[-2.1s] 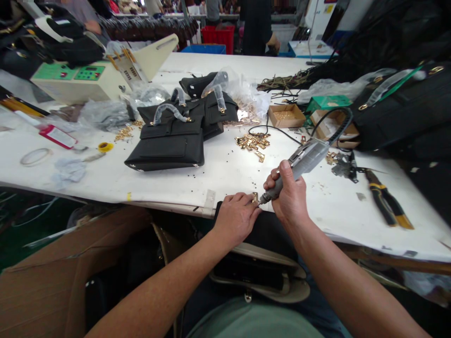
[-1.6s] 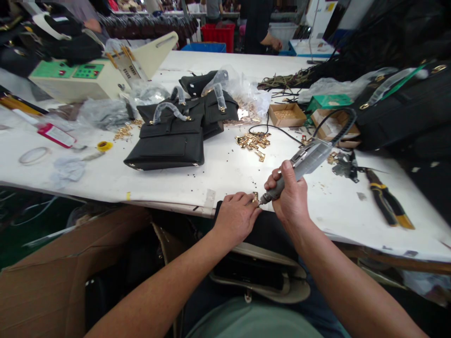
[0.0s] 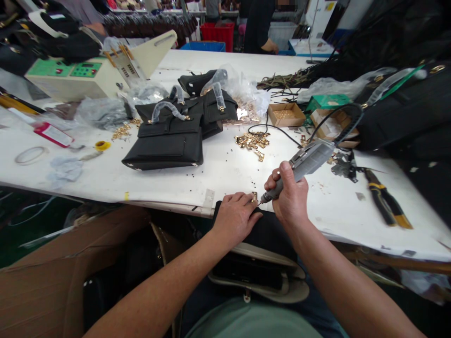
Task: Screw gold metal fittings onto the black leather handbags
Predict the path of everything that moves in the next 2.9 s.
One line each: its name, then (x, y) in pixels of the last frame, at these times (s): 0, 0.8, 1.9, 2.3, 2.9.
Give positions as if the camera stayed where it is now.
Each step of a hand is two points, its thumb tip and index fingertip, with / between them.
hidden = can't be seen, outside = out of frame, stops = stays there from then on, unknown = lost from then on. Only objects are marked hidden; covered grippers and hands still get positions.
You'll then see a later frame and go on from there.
grey electric screwdriver: (300, 167) (289, 165) (276, 168) (267, 170) (291, 151)
right hand: (284, 162)/(281, 176) (270, 164)/(269, 174) (253, 176)/(257, 188) (248, 186)/(255, 192) (269, 157)/(267, 167)

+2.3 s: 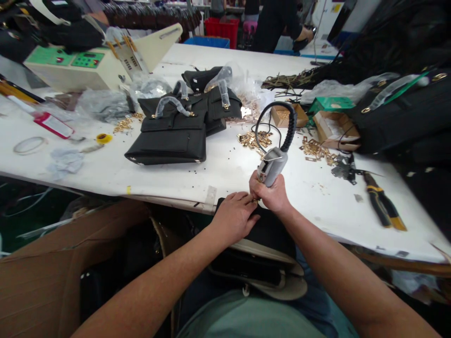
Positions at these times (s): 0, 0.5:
grey electric screwdriver: (271, 169) (295, 151)
right hand: (252, 183)/(258, 190) (274, 155)/(270, 166)

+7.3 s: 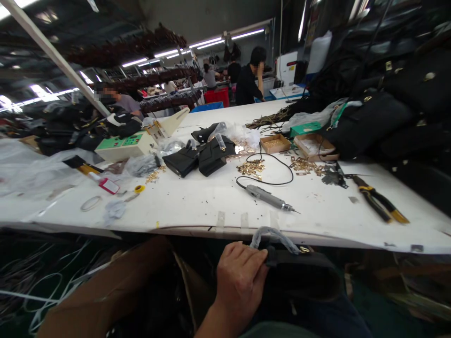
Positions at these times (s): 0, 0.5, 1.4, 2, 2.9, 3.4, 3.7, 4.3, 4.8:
black leather handbag: (296, 274) (269, 268) (271, 268) (267, 265) (261, 250) (260, 252) (262, 258) (266, 259) (265, 261)
gold metal fitting: hidden hidden hidden hidden hidden hidden (254, 178) (254, 206) (253, 207)
left hand: (263, 260)/(270, 256) (253, 233)/(250, 241) (256, 228)/(261, 226) (252, 226)/(253, 227) (251, 220)/(252, 222) (252, 221)/(252, 218) (251, 215)/(253, 216) (251, 211)/(254, 209) (250, 211)/(253, 210)

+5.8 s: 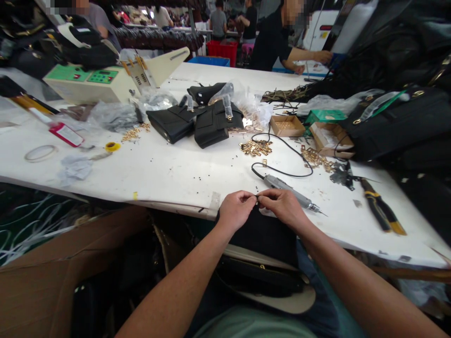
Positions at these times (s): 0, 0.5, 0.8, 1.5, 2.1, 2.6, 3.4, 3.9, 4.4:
right hand: (259, 198)/(255, 201) (259, 197)/(255, 199) (259, 197)/(254, 198) (258, 199)/(253, 199) (262, 201)/(258, 201) (261, 200)/(257, 202) (263, 211)/(257, 206) (263, 211)/(257, 201) (259, 212)/(255, 202)

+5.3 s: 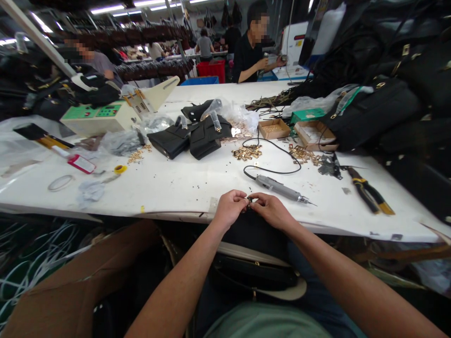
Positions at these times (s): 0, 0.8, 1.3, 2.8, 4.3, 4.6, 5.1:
black leather handbag: (255, 252) (255, 251) (248, 232) (259, 246) (258, 252) (257, 253) (261, 248)
gold metal backing plate: hidden hidden hidden hidden hidden (258, 198) (251, 209)
left hand: (250, 201)/(247, 198) (249, 203)/(248, 199) (245, 212)/(246, 196) (247, 216)/(253, 208) (249, 220)/(256, 213) (249, 219)/(254, 210) (252, 223)/(251, 211)
right hand: (251, 205)/(247, 201) (254, 210)/(248, 201) (253, 209)/(247, 203) (252, 200)/(250, 202) (313, 161)/(312, 165) (262, 193)/(260, 193) (250, 202)/(250, 206)

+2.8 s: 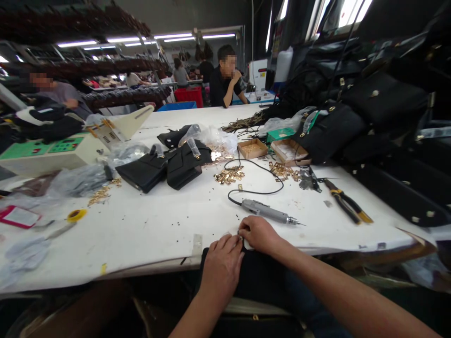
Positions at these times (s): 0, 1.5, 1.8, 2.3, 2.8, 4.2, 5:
black leather handbag: (255, 293) (256, 304) (255, 304) (258, 296) (254, 274) (254, 296) (255, 297)
gold metal backing plate: hidden hidden (247, 230) (240, 245) hidden (240, 237) (241, 237)
left hand: (237, 254)/(243, 242) (240, 259)/(247, 249) (240, 257)/(244, 245) (243, 263)/(241, 248) (245, 266)/(244, 255) (240, 256)/(245, 243) (239, 256)/(245, 241)
right hand: (241, 232)/(239, 234) (293, 180)/(293, 184) (250, 225)/(248, 224) (239, 237)/(239, 241) unknown

